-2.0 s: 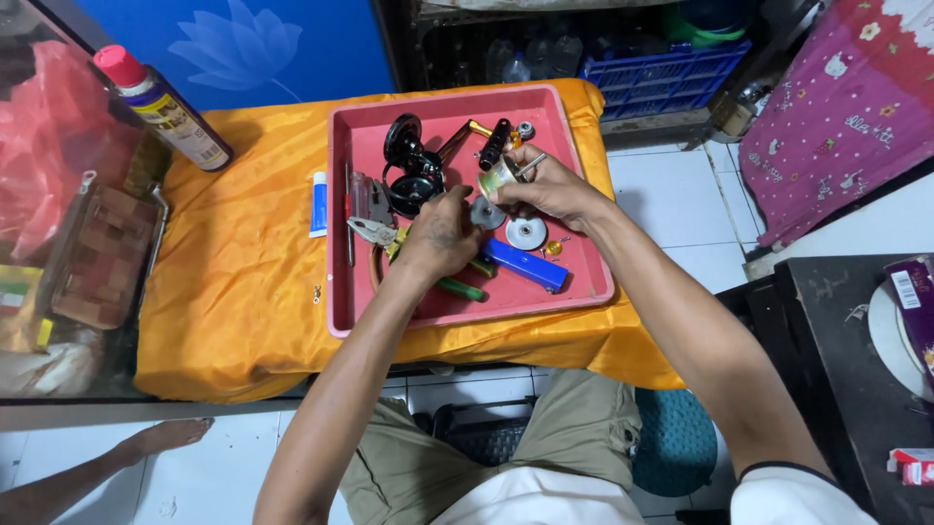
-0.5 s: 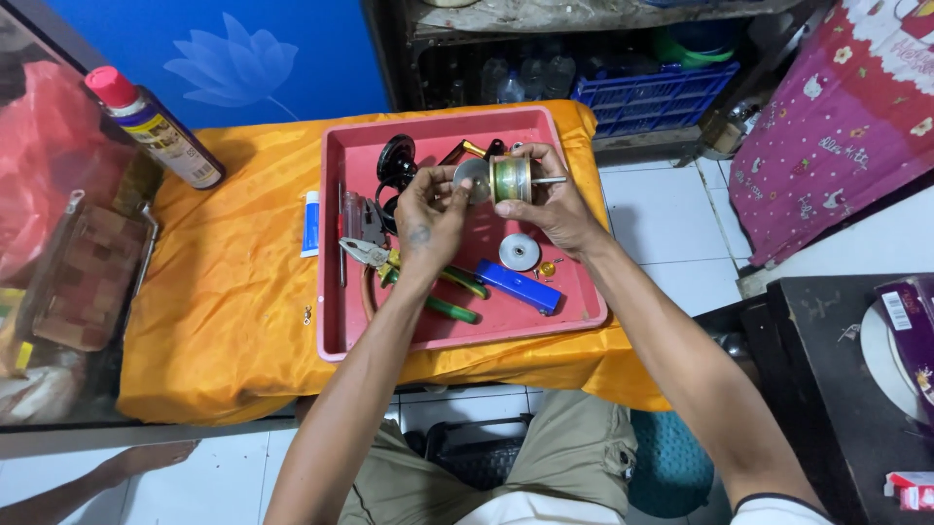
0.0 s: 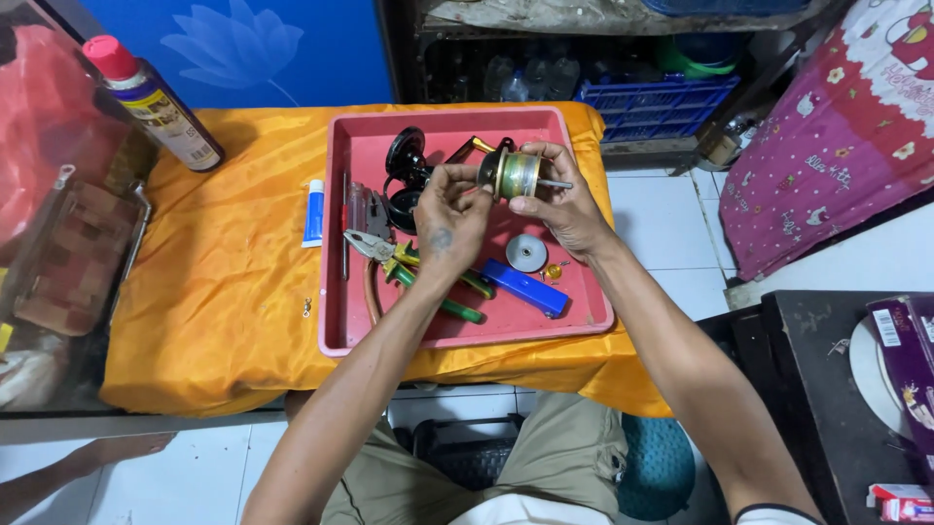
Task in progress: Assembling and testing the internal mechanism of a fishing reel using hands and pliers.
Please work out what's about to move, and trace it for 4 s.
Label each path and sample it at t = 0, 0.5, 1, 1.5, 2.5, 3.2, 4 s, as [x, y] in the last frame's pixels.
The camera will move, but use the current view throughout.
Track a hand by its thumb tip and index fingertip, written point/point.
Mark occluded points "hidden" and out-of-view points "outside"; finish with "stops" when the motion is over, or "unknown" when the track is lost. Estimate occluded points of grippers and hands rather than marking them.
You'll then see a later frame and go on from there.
fishing reel spool with green line and shaft: [518, 175] [525, 172] [527, 173] [499, 177] [495, 178] [508, 190] [494, 178]
left hand: [485, 189]/[478, 171] [492, 194]/[489, 166] [493, 199]/[496, 165] [512, 197]/[485, 155] [494, 201]/[475, 147] [498, 202]/[489, 143] [491, 196]/[476, 145]
right hand: [512, 204]/[530, 148] [516, 204]/[532, 143] [516, 206]/[533, 142] [492, 221]/[504, 145] [513, 190]/[507, 149] [524, 196]/[520, 167] [530, 183]/[520, 156]

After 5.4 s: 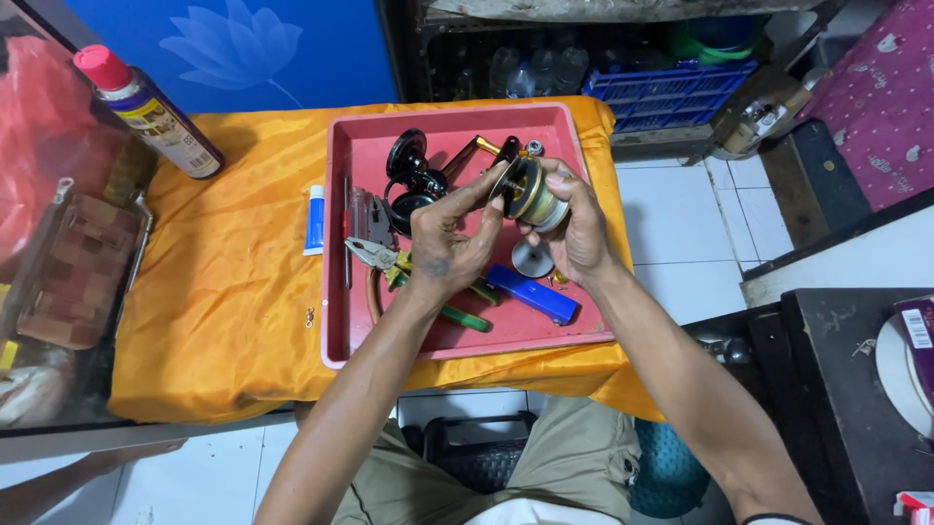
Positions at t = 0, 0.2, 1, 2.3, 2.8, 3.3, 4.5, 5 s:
fishing reel spool with green line and shaft: [534, 195] [536, 194] [548, 194] [545, 199] stops
gray metal disc: [502, 181] [510, 179] [520, 183] [522, 181] [524, 190] [520, 185] [535, 191] [532, 192]
left hand: [498, 197]/[507, 168] [505, 199]/[512, 171] [513, 204]/[520, 176] [513, 204]/[520, 183] [522, 208]/[484, 131] [512, 204]/[515, 166] [526, 216]/[538, 189] [545, 243]/[526, 166]
right hand: [548, 177]/[526, 166] [549, 180]/[528, 164] [559, 179]/[539, 155] [559, 178]/[535, 173] [567, 175]/[524, 185] [560, 181]/[535, 171] [565, 186]/[543, 169] [562, 182]/[542, 165]

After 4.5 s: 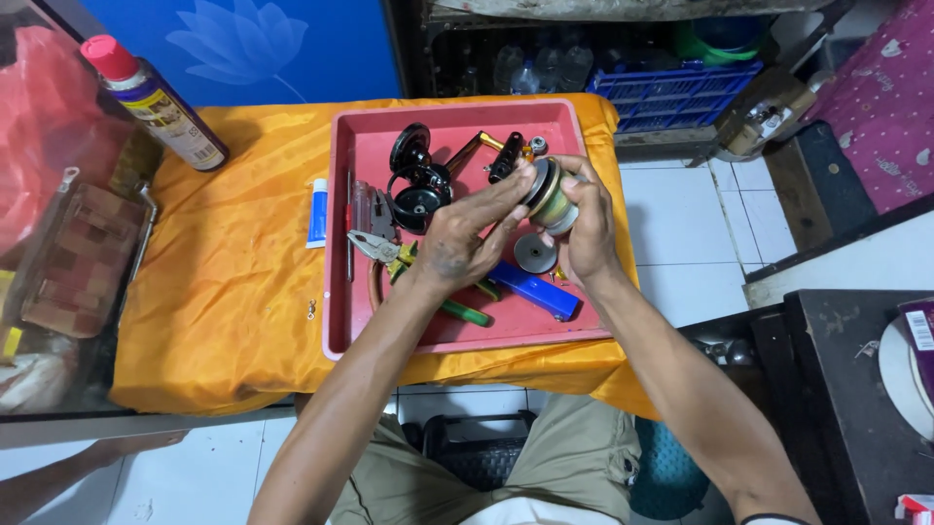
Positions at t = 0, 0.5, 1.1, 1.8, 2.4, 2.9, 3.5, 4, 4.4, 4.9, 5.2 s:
fishing reel spool with green line and shaft: [555, 200] [551, 196] [514, 185] [446, 151] [444, 153] [456, 157] stops
gray metal disc: [536, 252] [536, 252] [536, 252] [534, 255] [527, 172] [509, 156] [505, 150] [510, 157] stops
left hand: [528, 207]/[540, 180] [547, 235]/[529, 157] [552, 194]/[529, 114] [455, 139]/[443, 105] [455, 131]/[450, 111] [486, 143]/[462, 116] [479, 137]/[460, 117] [486, 144]/[463, 117] [489, 143]/[462, 111] [463, 139]/[457, 106] [462, 139]/[443, 99]
right hand: [568, 179]/[546, 163] [565, 175]/[545, 159] [546, 144]/[521, 133] [529, 254]/[534, 213] [526, 167]/[535, 155] [525, 157]/[521, 142] [517, 174]/[519, 136] [509, 179]/[524, 135] [511, 178]/[520, 137] [522, 170]/[523, 141] [528, 169]/[530, 145]

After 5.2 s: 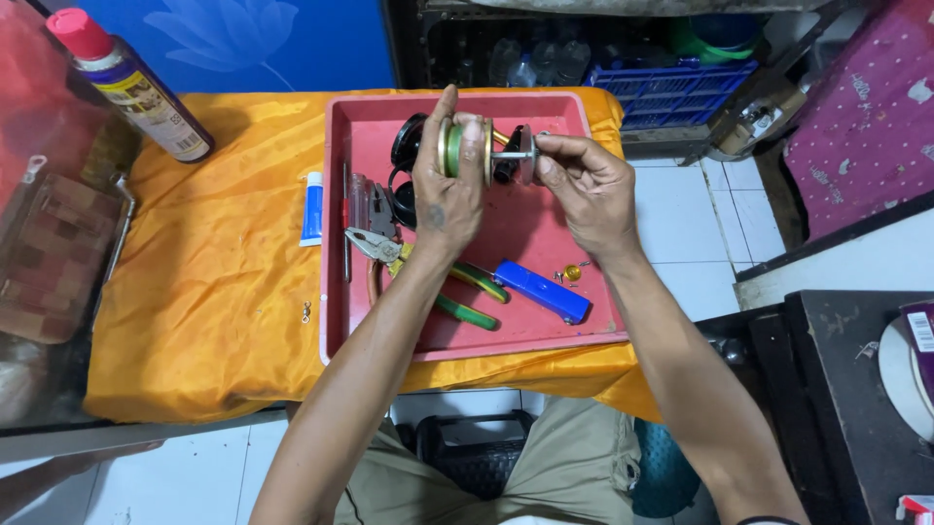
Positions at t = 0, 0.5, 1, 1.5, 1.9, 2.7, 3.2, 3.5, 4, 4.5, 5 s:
fishing reel spool with green line and shaft: [464, 150] [486, 151] [494, 154] [511, 151] [506, 156] [522, 147] [526, 144] [537, 149] [530, 173] [520, 227] [518, 236]
gray metal disc: hidden hidden hidden [486, 148] [484, 153] [496, 143] [507, 142] [534, 162] hidden hidden hidden
gray metal disc: [525, 155] [522, 155] [522, 156] hidden hidden hidden hidden hidden hidden [525, 202] [522, 214]
left hand: [474, 130]/[451, 87] [496, 131]/[470, 90] [502, 138]/[479, 92] [493, 141]/[433, 80] [474, 136]/[466, 80] [489, 148]/[496, 88] [504, 154]/[495, 96] [522, 163]/[478, 82] [513, 204]/[534, 128] [506, 239]/[523, 191] [504, 237]/[525, 206]
right hand: [540, 163]/[542, 138] [532, 166]/[536, 145] [528, 171]/[529, 147] [541, 163]/[543, 142] [538, 162]/[533, 150] [545, 158]/[538, 143] [550, 153]/[556, 140] [549, 165]/[544, 136] [519, 211]/[545, 140] [507, 262]/[535, 189] [503, 241]/[529, 209]

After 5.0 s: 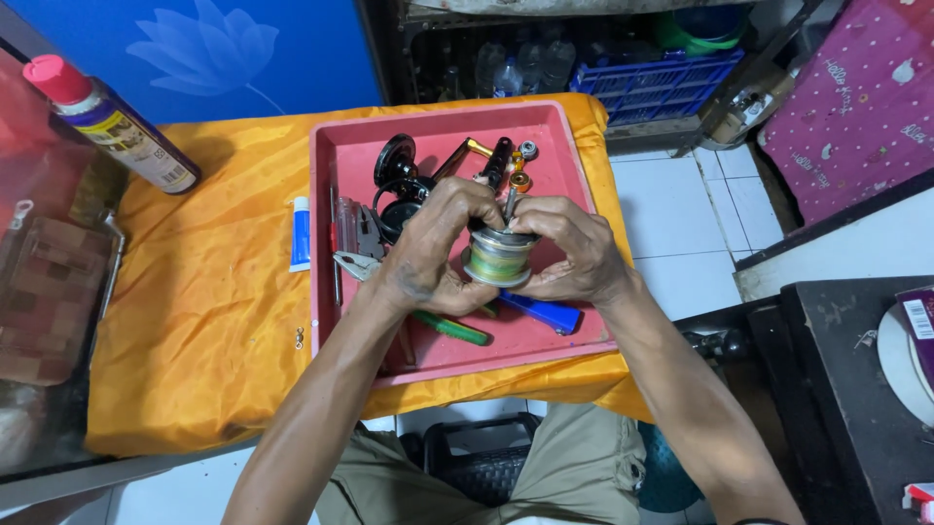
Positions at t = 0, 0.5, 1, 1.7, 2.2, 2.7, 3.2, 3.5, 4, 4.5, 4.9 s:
fishing reel spool with green line and shaft: [499, 257] [500, 257] [497, 256] [500, 242] [505, 226] [501, 233] [501, 227] [512, 218] [510, 227] [501, 234] [504, 227]
gray metal disc: [502, 235] [504, 235] [502, 233] [509, 217] [514, 204] [509, 210] [510, 203] [520, 196] [515, 204] [510, 212] [513, 203]
left hand: [485, 259]/[503, 228] [481, 256]/[502, 226] [480, 257]/[501, 224] [486, 270]/[491, 190] [522, 262]/[484, 174] [543, 271]/[478, 146] [529, 288]/[428, 129] [497, 217]/[398, 119] [492, 214]/[373, 111] [550, 263]/[450, 128] [537, 288]/[424, 134]
right hand: [487, 261]/[509, 229] [490, 250]/[511, 226] [491, 251]/[511, 223] [487, 261]/[523, 215] [492, 270]/[519, 183] [495, 287]/[509, 199] [489, 257]/[514, 190] [493, 260]/[526, 183] [483, 256]/[513, 191] [498, 248]/[507, 199] [483, 250]/[511, 191]

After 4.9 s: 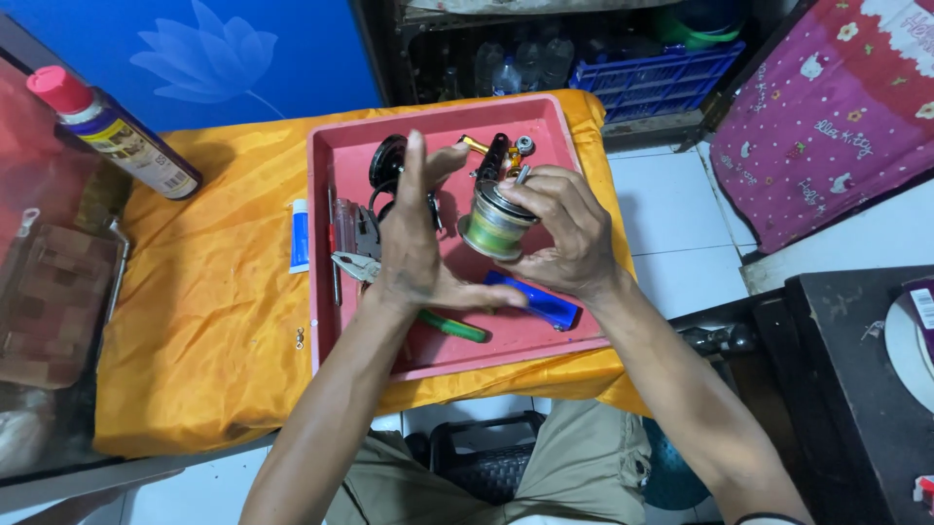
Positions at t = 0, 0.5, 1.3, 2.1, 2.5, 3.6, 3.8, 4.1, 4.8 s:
fishing reel spool with green line and shaft: [498, 223] [515, 206] stops
gray metal disc: [506, 200] [528, 185] [522, 184] [519, 184] [524, 182] [515, 187] [520, 184] stops
left hand: [532, 283]/[414, 132] [462, 200]/[349, 113] [484, 219]/[370, 121] [528, 252]/[390, 131] [492, 226]/[375, 136] [528, 231]/[401, 137] [509, 239]/[373, 136] [547, 252]/[397, 129] [513, 219]/[383, 128]
right hand: [477, 247]/[504, 187] [492, 225]/[529, 169] [482, 231]/[521, 170] [485, 236]/[521, 169] [483, 231]/[523, 167] [502, 225]/[515, 174] [487, 229]/[519, 172] [490, 233]/[516, 170] [494, 222]/[517, 168]

